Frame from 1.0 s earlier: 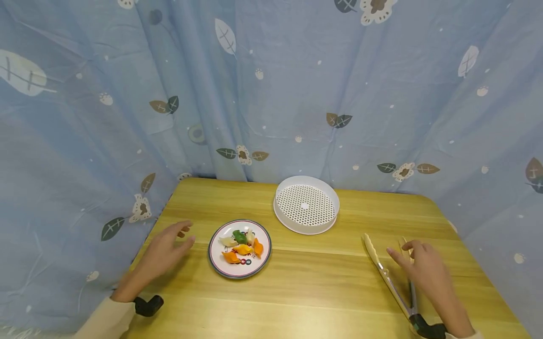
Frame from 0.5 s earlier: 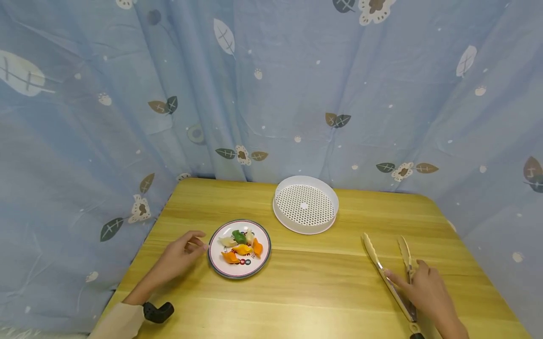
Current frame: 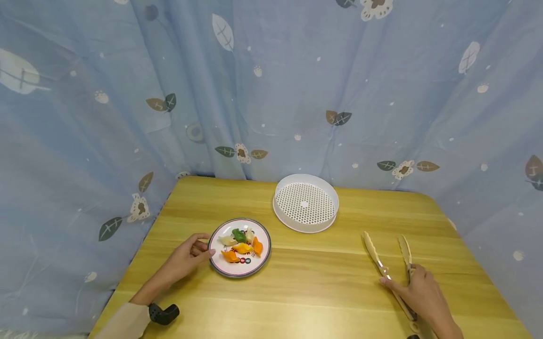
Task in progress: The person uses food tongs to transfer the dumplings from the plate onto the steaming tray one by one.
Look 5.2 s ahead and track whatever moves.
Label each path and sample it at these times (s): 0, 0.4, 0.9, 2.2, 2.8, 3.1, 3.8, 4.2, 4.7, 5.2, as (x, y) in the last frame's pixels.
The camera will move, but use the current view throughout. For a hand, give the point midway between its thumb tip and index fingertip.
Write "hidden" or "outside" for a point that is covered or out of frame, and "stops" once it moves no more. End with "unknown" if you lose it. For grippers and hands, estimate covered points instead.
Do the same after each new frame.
metal food tongs with cream tips: (399, 277) (400, 275) (398, 269) (384, 259) (372, 252) (365, 252) (348, 250) (335, 250) (318, 254) (301, 265)
right hand: (398, 273) (392, 281) (398, 272) (379, 265) (366, 256) (360, 254) (343, 250) (329, 253) (313, 259) (296, 265)

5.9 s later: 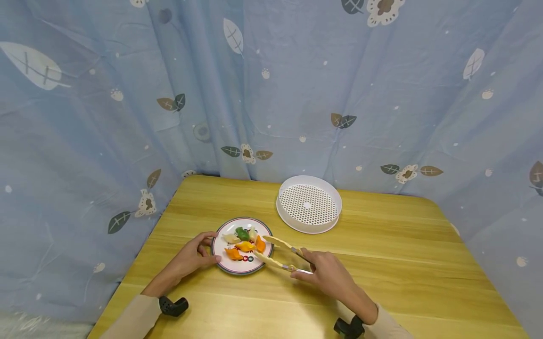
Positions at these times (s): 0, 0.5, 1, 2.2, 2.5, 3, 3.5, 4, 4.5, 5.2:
metal food tongs with cream tips: (297, 262) (293, 261) (292, 260) (306, 244) (313, 235) (326, 227) (334, 219) (338, 211) (339, 207) (336, 205)
orange dumpling: (260, 244) (260, 244) (261, 243) (277, 221) (285, 212) (301, 202) (311, 196) (319, 192) stops
right hand: (292, 266) (290, 268) (289, 266) (304, 249) (313, 238) (324, 230) (335, 222) (340, 214) stops

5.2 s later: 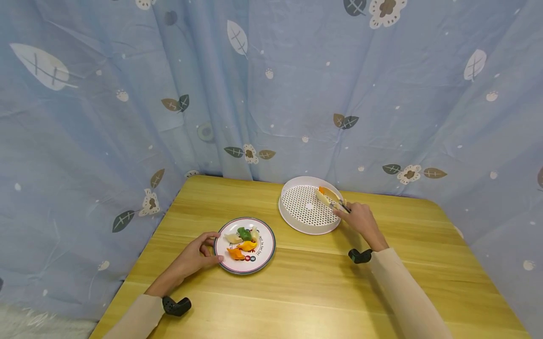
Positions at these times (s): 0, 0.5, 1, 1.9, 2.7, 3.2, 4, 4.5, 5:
metal food tongs with cream tips: (338, 205) (338, 205) (334, 208) (310, 235) (291, 247) (290, 248) (283, 245) (283, 246) (292, 240)
white dumpling: (255, 234) (255, 234) (255, 234) (255, 234) (255, 234) (255, 234) (255, 230) (255, 231) (263, 221)
right hand: (340, 215) (338, 213) (333, 216) (310, 244) (295, 259) (293, 260) (283, 254) (285, 254) (292, 249)

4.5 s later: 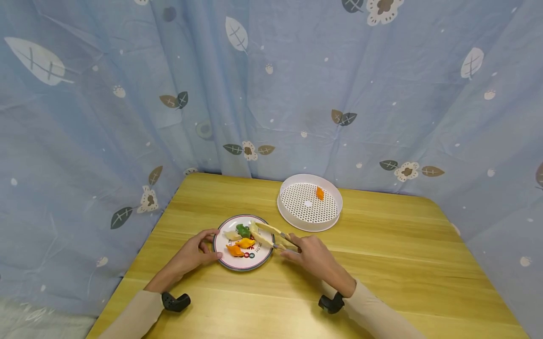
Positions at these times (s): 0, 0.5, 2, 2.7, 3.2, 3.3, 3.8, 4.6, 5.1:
metal food tongs with cream tips: (282, 243) (291, 237) (322, 214) (328, 205) (326, 202) (326, 202) (325, 201) (322, 206) (310, 217)
white dumpling: (254, 228) (261, 218) (296, 192) (306, 188) stops
right hand: (283, 251) (291, 245) (320, 216) (326, 211) (325, 209) (325, 209) (323, 205) (319, 209) (308, 222)

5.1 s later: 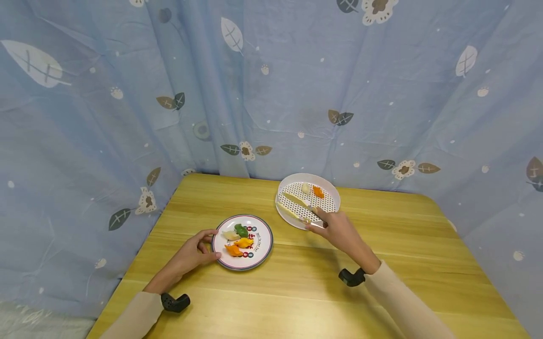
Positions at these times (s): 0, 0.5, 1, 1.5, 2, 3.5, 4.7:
metal food tongs with cream tips: (308, 217) (291, 238) (286, 249) (280, 251) (279, 251) (300, 234) (316, 215)
yellow dumpling: (244, 242) (244, 242) (244, 242) (244, 242) (244, 242) (264, 218) (288, 195)
right hand: (306, 221) (292, 248) (284, 256) (278, 255) (277, 255) (296, 242) (311, 216)

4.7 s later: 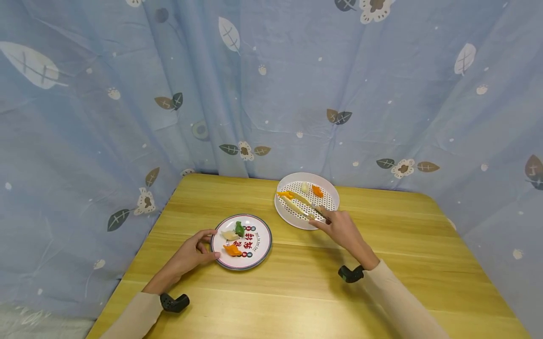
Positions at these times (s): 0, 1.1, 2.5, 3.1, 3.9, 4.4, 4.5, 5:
metal food tongs with cream tips: (315, 215) (315, 200) (312, 203) (302, 213) (283, 234) (275, 251) (273, 253) (270, 258)
yellow dumpling: (287, 195) (295, 186) stops
right hand: (310, 216) (313, 203) (310, 206) (298, 214) (281, 242) (271, 255) (269, 257) (265, 262)

